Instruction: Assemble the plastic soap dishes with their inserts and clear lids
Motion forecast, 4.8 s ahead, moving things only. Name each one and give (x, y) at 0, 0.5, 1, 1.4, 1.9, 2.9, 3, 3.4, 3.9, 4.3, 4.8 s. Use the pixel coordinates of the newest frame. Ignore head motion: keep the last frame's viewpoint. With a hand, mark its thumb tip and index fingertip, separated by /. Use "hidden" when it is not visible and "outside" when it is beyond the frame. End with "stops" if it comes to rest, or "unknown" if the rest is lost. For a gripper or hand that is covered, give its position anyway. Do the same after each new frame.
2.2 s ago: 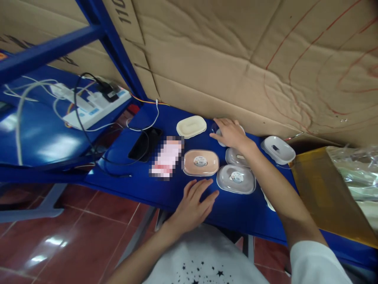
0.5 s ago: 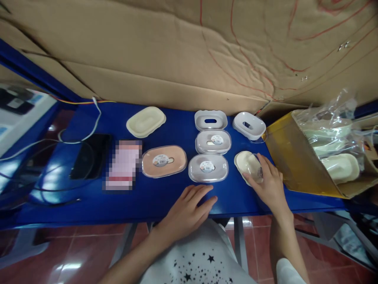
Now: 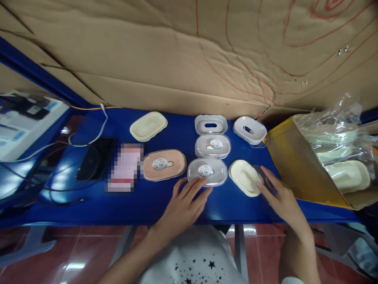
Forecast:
clear plastic lid with sticker: (261, 177) (258, 163) (260, 166) stops
clear plastic lid with sticker: hidden hidden hidden (252, 132) (252, 132) (252, 132) (250, 134) (244, 200) (210, 203) (206, 202) (203, 204)
gray slotted soap dish insert: (250, 129) (250, 129) (249, 129) (257, 149) (233, 200) (203, 203) (203, 203) (201, 203) (209, 203) (216, 200) (205, 204)
cream soap dish base: (245, 177) (245, 177) (245, 177) (243, 185) (228, 204) hidden hidden hidden hidden hidden hidden
left hand: (203, 198)/(211, 190) (200, 196)/(207, 189) (221, 220)/(232, 215) (237, 202)/(241, 195) (211, 214)/(214, 205) (193, 217)/(197, 205) (193, 217)/(195, 204) (195, 227)/(195, 205) (193, 222)/(194, 198) (197, 217)/(202, 200) (196, 212)/(194, 196)
right hand: (259, 183)/(262, 166) (256, 171)/(259, 156) (250, 141)/(249, 134) (261, 168)/(259, 158) (242, 221)/(235, 211) (244, 147)/(248, 140) (244, 142)/(243, 142) (274, 209)/(260, 201) (226, 198)/(224, 186) (237, 196)/(234, 182) (211, 219)/(225, 190)

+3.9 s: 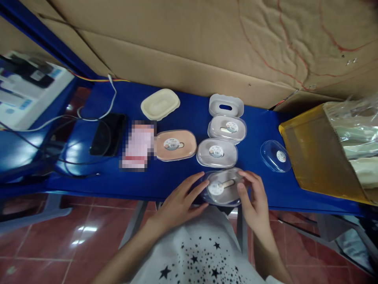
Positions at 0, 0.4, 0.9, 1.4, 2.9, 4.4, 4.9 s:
clear plastic lid with sticker: (276, 155) (276, 155) (276, 155) (276, 155) (278, 156) (268, 134) (268, 134)
clear plastic lid with sticker: (224, 186) (220, 185) (218, 187) (217, 187) (255, 162) stops
gray slotted soap dish insert: (225, 186) (231, 184) (220, 187) (217, 188) (254, 163) stops
cream soap dish base: (160, 104) (160, 104) (160, 104) (160, 104) (162, 104) (201, 185) (197, 177)
gray slotted soap dish insert: (226, 106) (226, 106) (226, 106) (226, 106) (226, 106) hidden (202, 202)
left hand: (205, 202)/(209, 181) (209, 199)/(215, 183) (210, 194)/(209, 179) (208, 203)/(211, 179) (164, 121)/(161, 106) (193, 202)/(200, 180) (191, 213)/(182, 179)
right hand: (241, 184)/(239, 172) (251, 182)/(249, 169) (223, 202)/(240, 176) (223, 204)/(228, 182) (280, 177)/(282, 161) unknown

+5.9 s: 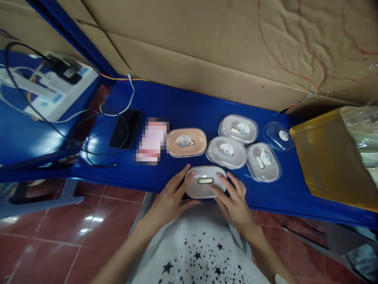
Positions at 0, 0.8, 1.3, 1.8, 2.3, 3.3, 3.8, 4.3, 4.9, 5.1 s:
clear plastic lid with sticker: (278, 136) (279, 129) (220, 189) (214, 183) (214, 184) (218, 154) (226, 147) stops
clear plastic lid with sticker: (263, 162) (263, 162) (263, 162) (263, 162) (263, 162) (263, 162) (265, 153) (282, 140) (290, 129) (290, 129)
gray slotted soap dish insert: (262, 163) (262, 163) (262, 163) (262, 163) (262, 163) (262, 163) (262, 163) (262, 163) (275, 144) (278, 139)
gray slotted soap dish insert: (206, 181) (212, 182) (215, 182) (213, 182) (213, 183) (218, 155) (226, 149) stops
clear plastic lid with sticker: (185, 141) (185, 141) (185, 141) (185, 141) (185, 141) (185, 134) (185, 139) (199, 115) (184, 100) (184, 100)
peach slotted soap dish insert: (187, 143) (187, 143) (187, 143) (187, 143) (187, 143) (186, 137) (186, 142) (195, 135) (198, 127) (206, 120)
left hand: (197, 198)/(196, 174) (198, 193)/(204, 174) (202, 194)/(205, 166) (202, 195)/(206, 168) (201, 195)/(208, 172) (189, 162)/(189, 145) (189, 151)/(183, 133) (198, 126)/(197, 114) (199, 141)/(198, 133) (201, 130)/(201, 128)
right hand: (217, 197)/(208, 187) (275, 140)/(283, 128) (226, 209)/(224, 191) (225, 200)/(219, 183) (226, 202)/(217, 186) (226, 171)/(220, 155) (243, 165)/(252, 148) (278, 148)/(281, 137) (270, 153)/(268, 146) (279, 147)/(276, 142)

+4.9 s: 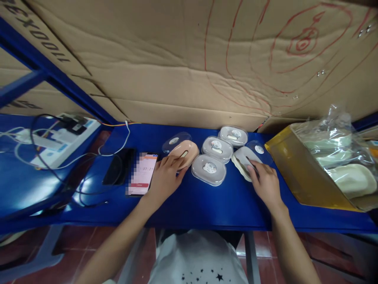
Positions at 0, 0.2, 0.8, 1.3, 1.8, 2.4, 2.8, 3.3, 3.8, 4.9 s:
gray slotted soap dish insert: (247, 160) (249, 156) (259, 159) stops
cream soap dish base: hidden hidden hidden hidden hidden (193, 174) (187, 183) stops
gray slotted soap dish insert: (209, 170) (209, 170) (205, 171) (205, 176) (200, 175) (214, 155) (192, 166) (191, 161) (195, 168) (197, 171)
peach slotted soap dish insert: (184, 155) (189, 148) (193, 140) (190, 134) stops
cream soap dish base: hidden hidden (198, 148) (184, 148) stops
left hand: (186, 167)/(185, 160) (185, 158)/(186, 155) (192, 147)/(193, 143) (194, 182)/(203, 178) (190, 185)/(196, 185) (183, 181)/(189, 180) (194, 189)/(194, 176) (183, 174)/(186, 173) (189, 171)/(195, 168) (205, 158)/(211, 159)
right hand: (248, 168)/(247, 162) (255, 162)/(253, 157) (212, 182)/(212, 165) (219, 169)/(214, 167) (202, 192)/(200, 176) (224, 165)/(218, 160) (217, 147)/(212, 144) (222, 156)/(224, 143) unknown

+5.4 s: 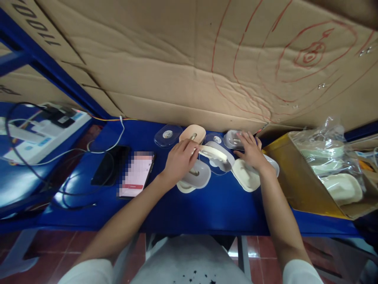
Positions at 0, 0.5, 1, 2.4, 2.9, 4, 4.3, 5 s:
gray slotted soap dish insert: (272, 166) (272, 166) (272, 166) (267, 166) (257, 170) (256, 175) stops
cream soap dish base: (185, 186) (185, 186) (185, 186) (179, 171) (192, 189) (200, 189) (199, 191) (196, 199)
peach slotted soap dish insert: (193, 136) (193, 136) (193, 136) (193, 136) (193, 136) (192, 145) (214, 138) (209, 139)
cream soap dish base: (212, 153) (212, 162) (198, 149) (197, 142) (197, 142) (199, 136) (220, 137) (218, 141)
clear plastic lid with sticker: (235, 139) (240, 144) (243, 143) (261, 142) stops
gray slotted soap dish insert: (234, 140) (239, 147) (241, 145) (252, 147) stops
left hand: (197, 149)/(198, 149) (196, 153)/(200, 152) (185, 147)/(188, 145) (187, 187)/(182, 172) (182, 186)/(182, 174) (192, 153)/(190, 141) (211, 161)/(216, 147) (183, 204)/(185, 188)
right hand: (237, 147)/(236, 134) (246, 140)/(242, 137) (235, 150)/(234, 145) (264, 177)/(264, 168) (235, 181)/(231, 169) (204, 207)/(199, 193) (204, 206)/(199, 192) (210, 208)/(202, 204)

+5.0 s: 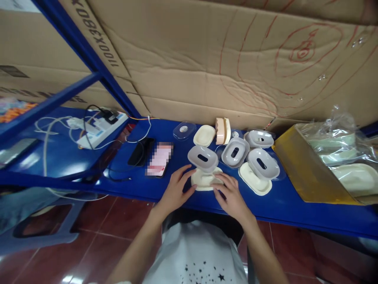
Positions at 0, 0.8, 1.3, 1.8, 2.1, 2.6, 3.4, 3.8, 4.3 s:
cream soap dish base: (206, 180) (206, 188) (207, 180) (204, 189) (208, 181) (204, 184) (195, 189) (198, 188) hidden
gray slotted soap dish insert: (203, 159) (203, 159) (203, 159) (203, 159) (203, 159) (201, 159) (199, 180) stops
left hand: (194, 184)/(196, 171) (193, 200)/(196, 181) (195, 190)/(198, 173) (188, 198)/(193, 181) (195, 193)/(197, 172) (200, 192)/(199, 174) (190, 192)/(192, 167) (189, 191)/(193, 170) (188, 190)/(194, 172)
right hand: (217, 190)/(211, 186) (222, 192)/(222, 181) (221, 184)/(221, 172) (222, 192)/(220, 183) (224, 185)/(222, 176) (209, 174)/(201, 167) (214, 197)/(203, 191) (212, 196)/(202, 190) (226, 176)/(221, 170)

